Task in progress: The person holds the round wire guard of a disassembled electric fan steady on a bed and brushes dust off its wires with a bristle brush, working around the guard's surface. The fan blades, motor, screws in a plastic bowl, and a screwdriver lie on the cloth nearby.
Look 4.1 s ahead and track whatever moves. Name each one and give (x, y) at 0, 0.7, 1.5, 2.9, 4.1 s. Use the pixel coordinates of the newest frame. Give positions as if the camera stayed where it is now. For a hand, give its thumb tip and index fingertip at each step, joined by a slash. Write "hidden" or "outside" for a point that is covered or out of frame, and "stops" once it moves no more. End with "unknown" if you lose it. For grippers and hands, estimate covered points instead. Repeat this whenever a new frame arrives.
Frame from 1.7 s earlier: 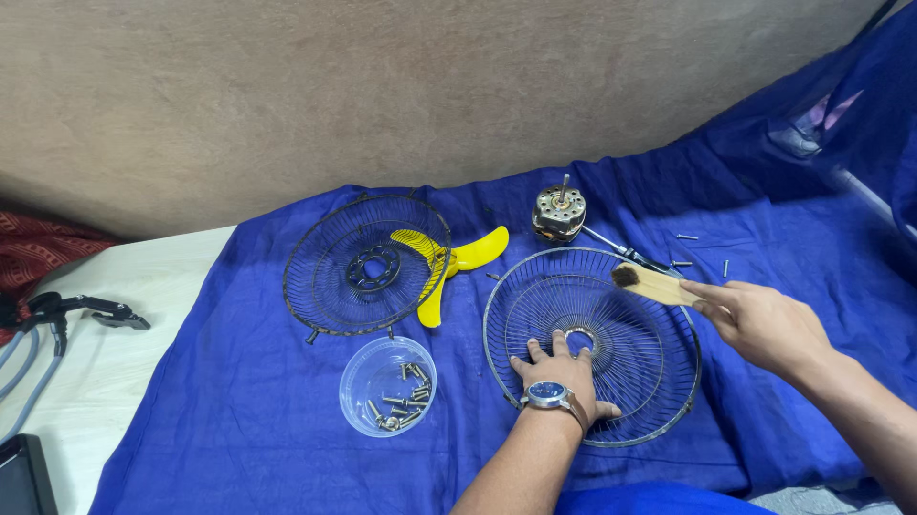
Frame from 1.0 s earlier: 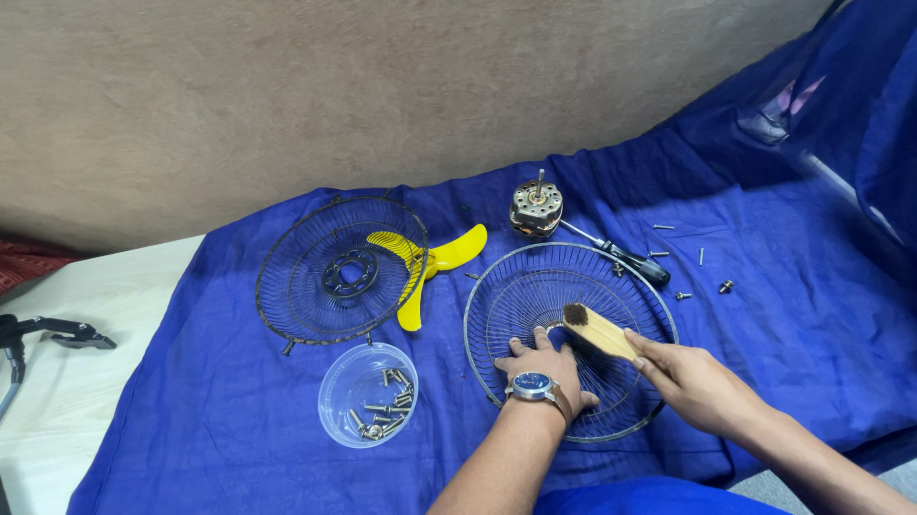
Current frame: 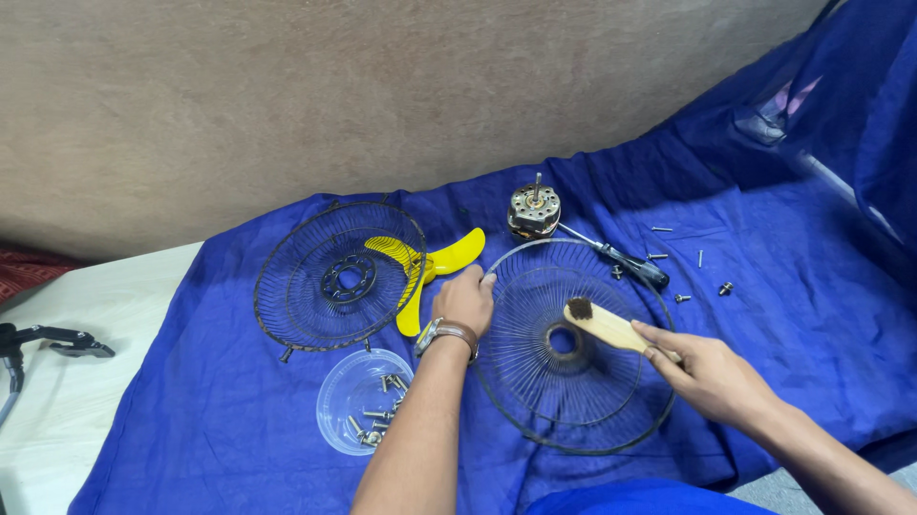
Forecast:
wooden bristle brush: (618, 330) (602, 320) (604, 273) (606, 313) (599, 285)
left hand: (490, 275)/(480, 286) (488, 342)/(456, 323) (606, 426)/(576, 353) (605, 424)/(574, 353) unknown
right hand: (644, 353)/(635, 323) (626, 334)/(615, 311) (632, 285)/(618, 261) (631, 339)/(620, 311) (628, 306)/(604, 269)

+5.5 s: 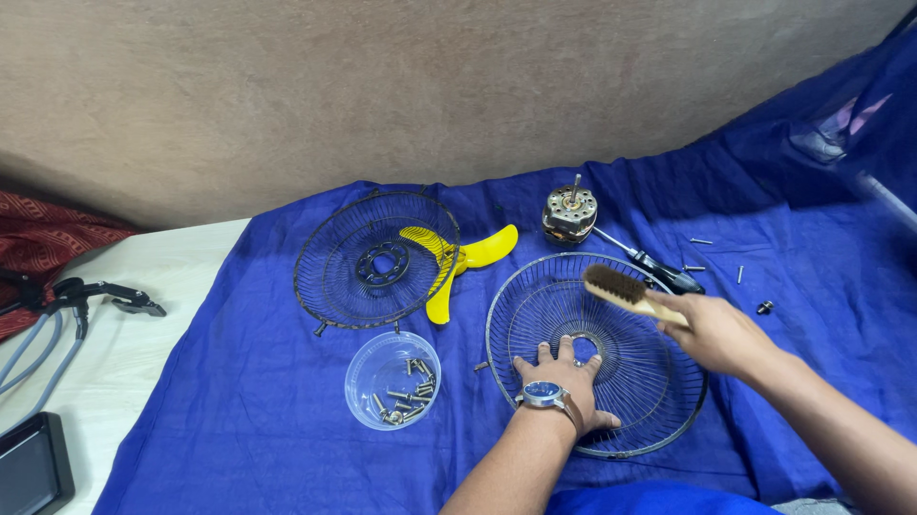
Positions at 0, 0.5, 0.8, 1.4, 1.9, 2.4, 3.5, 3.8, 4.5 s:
wooden bristle brush: (636, 299) (639, 339) (652, 298) (637, 325) (659, 317) (665, 298) (637, 351) (642, 330) (611, 338)
left hand: (621, 430)/(596, 358) (622, 430)/(597, 358) (622, 428)/(596, 356) (620, 427)/(596, 356) (622, 426)/(595, 355) (621, 426)/(594, 354) (511, 309)/(505, 314) (517, 328)/(520, 331) (541, 385)/(525, 361)
right hand: (664, 331)/(647, 290) (669, 364)/(647, 327) (683, 320)/(656, 285) (674, 356)/(654, 315) (690, 344)/(666, 304) (697, 326)/(678, 286) (656, 388)/(654, 343) (669, 368)/(654, 319) (625, 367)/(624, 328)

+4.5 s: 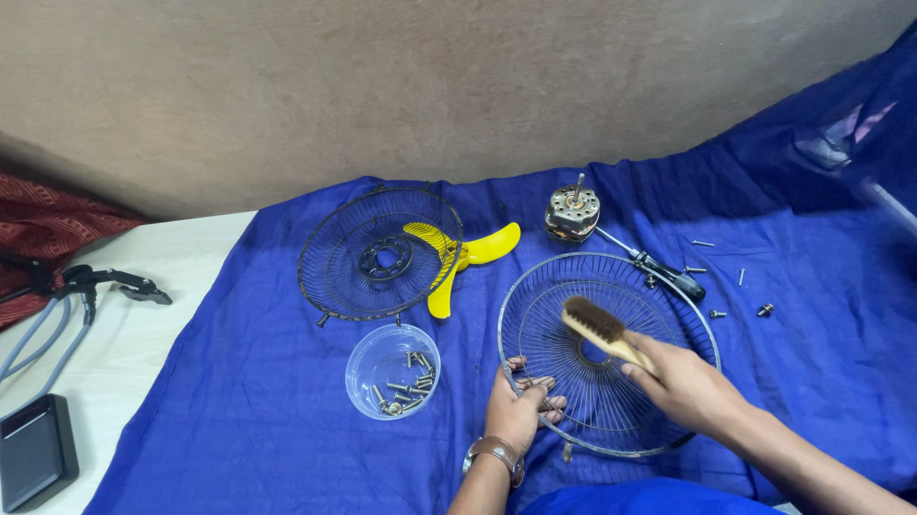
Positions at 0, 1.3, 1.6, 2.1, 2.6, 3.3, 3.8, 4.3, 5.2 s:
silver-rimmed wire fan guard: (606, 353) (603, 358) (606, 365) (606, 360) (608, 360) (614, 359) (614, 369) stops
wooden bristle brush: (612, 339) (603, 302) (614, 310) (614, 306) (617, 305) (623, 305) (615, 311) (604, 316) (576, 347)
left hand: (541, 385)/(525, 361) (532, 374)/(511, 352) (535, 377)/(519, 361) (540, 372)/(538, 372) (536, 365)/(540, 373) (554, 330)/(541, 327) (524, 301)/(535, 326) (515, 327)/(537, 346) (517, 340)/(535, 345)
right hand: (625, 368)/(625, 330) (617, 320)/(604, 291) (626, 331)/(622, 300) (628, 330)/(625, 298) (630, 331)/(629, 297) (634, 331)/(634, 295) (629, 334)/(623, 302) (615, 341)/(599, 297) (577, 365)/(571, 320)

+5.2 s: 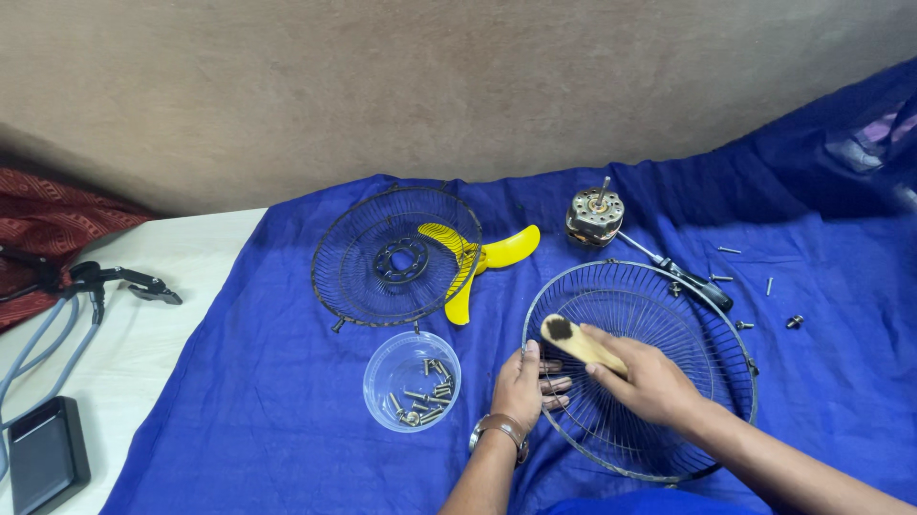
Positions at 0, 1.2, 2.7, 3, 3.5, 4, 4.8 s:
wooden bristle brush: (590, 351) (596, 385) (598, 399) (597, 397) (588, 360) (618, 317) (586, 377)
right hand: (592, 370)/(585, 323) (601, 397)/(585, 361) (598, 407)/(582, 386) (598, 410)/(577, 370) (587, 368)/(583, 345) (617, 320)/(628, 299) (589, 385)/(564, 352)

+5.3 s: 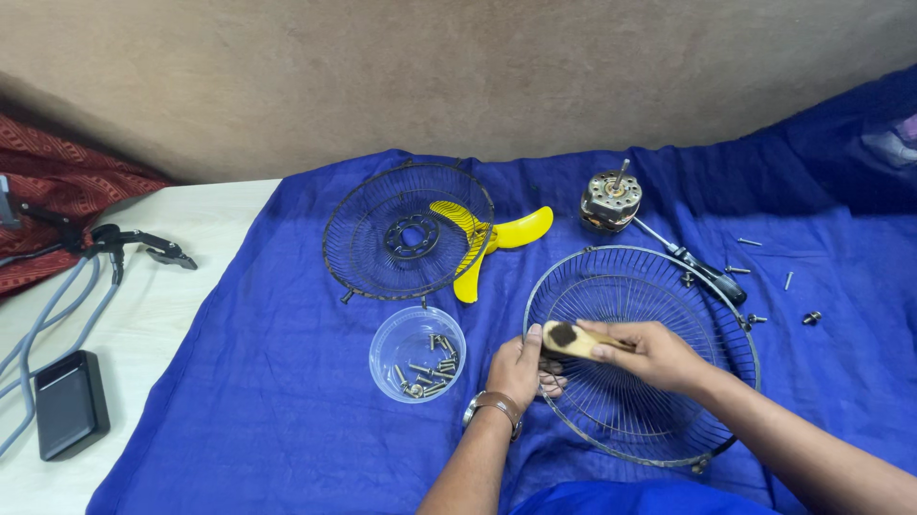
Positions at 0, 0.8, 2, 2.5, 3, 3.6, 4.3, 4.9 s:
wooden bristle brush: (592, 345) (611, 308) (593, 303) (590, 324) (599, 364) (590, 328) (623, 307) (592, 374)
left hand: (532, 327)/(552, 347) (532, 324)/(549, 346) (531, 322)/(546, 343) (536, 308)/(546, 329) (534, 293)/(545, 325) (523, 307)/(546, 333) stops
right hand: (594, 351)/(577, 324) (612, 315)/(612, 286) (599, 308)/(599, 283) (593, 330)/(584, 301) (600, 372)/(574, 347) (590, 337)/(586, 307) (624, 309)/(629, 282) (593, 379)/(570, 353)

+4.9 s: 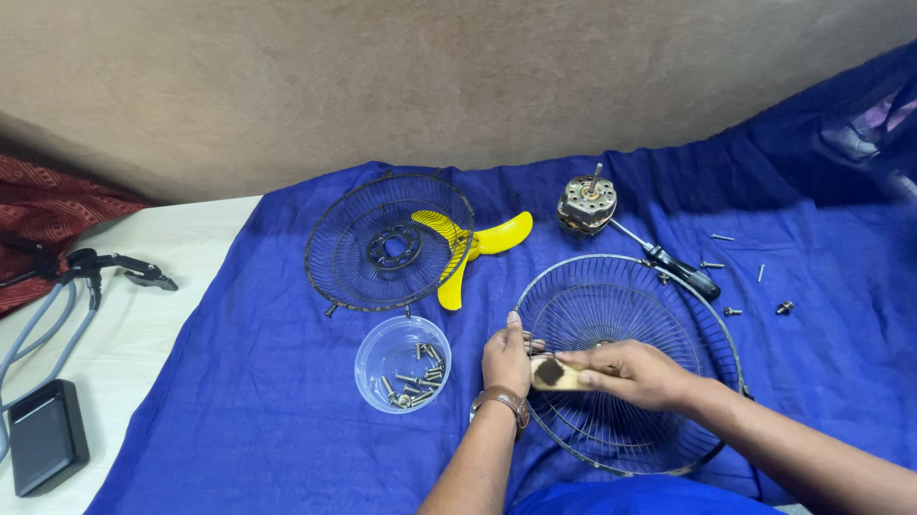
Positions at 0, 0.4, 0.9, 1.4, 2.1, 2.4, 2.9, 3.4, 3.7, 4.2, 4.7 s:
silver-rimmed wire fan guard: (622, 363) (620, 358) (616, 349) (619, 349) (610, 344) (611, 341) (612, 340) (614, 346) (612, 344) (606, 334) (607, 332)
wooden bristle brush: (582, 375) (583, 374) (600, 304) (596, 309) (588, 369) (590, 322) (593, 317) (605, 386) (598, 371) (605, 322) (586, 321)
left hand: (512, 310)/(530, 334) (508, 312)/(528, 326) (507, 320)/(527, 331) (510, 325)/(528, 332) stops
right hand: (583, 381)/(559, 356) (584, 390)/(561, 356) (595, 306)/(597, 283) (593, 314)/(584, 288) (586, 377)/(558, 353) (579, 317)/(563, 302) (582, 315)/(576, 292) (598, 393)/(566, 375) (591, 376)/(565, 361) (592, 306)/(586, 299) (577, 320)/(570, 300)

